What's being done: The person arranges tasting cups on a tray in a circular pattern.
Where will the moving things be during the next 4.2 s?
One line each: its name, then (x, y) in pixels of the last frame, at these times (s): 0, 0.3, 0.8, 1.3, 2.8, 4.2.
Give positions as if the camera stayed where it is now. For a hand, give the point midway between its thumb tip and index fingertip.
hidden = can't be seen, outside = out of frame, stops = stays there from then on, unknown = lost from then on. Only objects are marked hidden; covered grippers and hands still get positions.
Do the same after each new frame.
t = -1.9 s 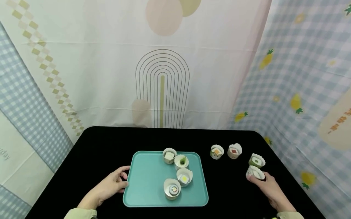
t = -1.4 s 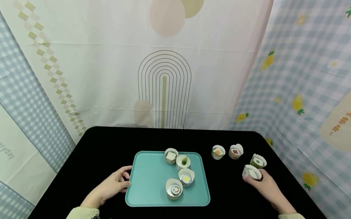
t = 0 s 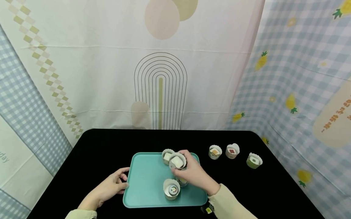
paper cup with plain white square: (177, 162) (164, 165) (158, 169) (157, 170) (154, 182) (155, 184)
right hand: (175, 162) (163, 165) (157, 170) (155, 171) (156, 180) (189, 165)

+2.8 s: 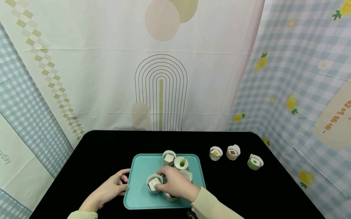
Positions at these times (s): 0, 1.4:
right hand: (156, 181) (189, 166)

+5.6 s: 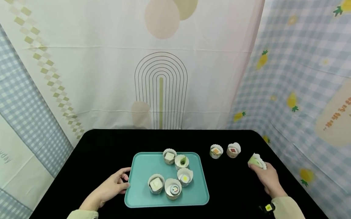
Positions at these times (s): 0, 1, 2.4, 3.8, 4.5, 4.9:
green paper cup with green-dot square: (257, 162) (192, 160) (148, 167) (146, 177) stops
right hand: (255, 162) (189, 160) (149, 167) (146, 173) (175, 154) (203, 151)

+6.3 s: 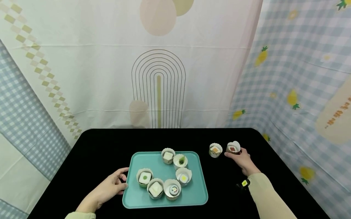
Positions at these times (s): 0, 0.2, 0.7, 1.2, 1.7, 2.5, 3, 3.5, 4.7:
paper cup with red-topped square: (233, 148) (233, 149) (232, 150) (232, 150) (232, 149) (233, 151) (230, 143) (197, 142) (157, 155)
right hand: (234, 151) (233, 151) (231, 151) (231, 151) (231, 151) (231, 152) (227, 143) (194, 143) (157, 156)

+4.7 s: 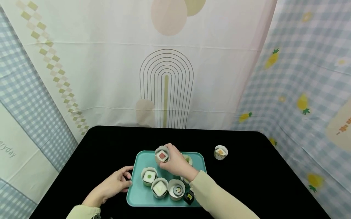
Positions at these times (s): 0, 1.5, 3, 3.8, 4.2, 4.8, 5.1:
paper cup with red-topped square: (162, 155) (154, 162) (150, 163) stops
right hand: (162, 156) (155, 160) (199, 144) (222, 151) (221, 152) stops

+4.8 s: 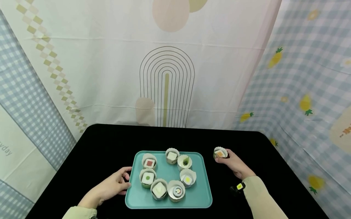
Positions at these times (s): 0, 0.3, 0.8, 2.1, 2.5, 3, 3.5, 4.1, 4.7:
paper cup with orange-topped square: (220, 154) (220, 154) (220, 155) (193, 147) (176, 145) (162, 147) (160, 149) (159, 154) (161, 155)
right hand: (220, 154) (220, 154) (219, 154) (192, 147) (175, 146) (162, 147) (160, 148) (159, 153) unknown

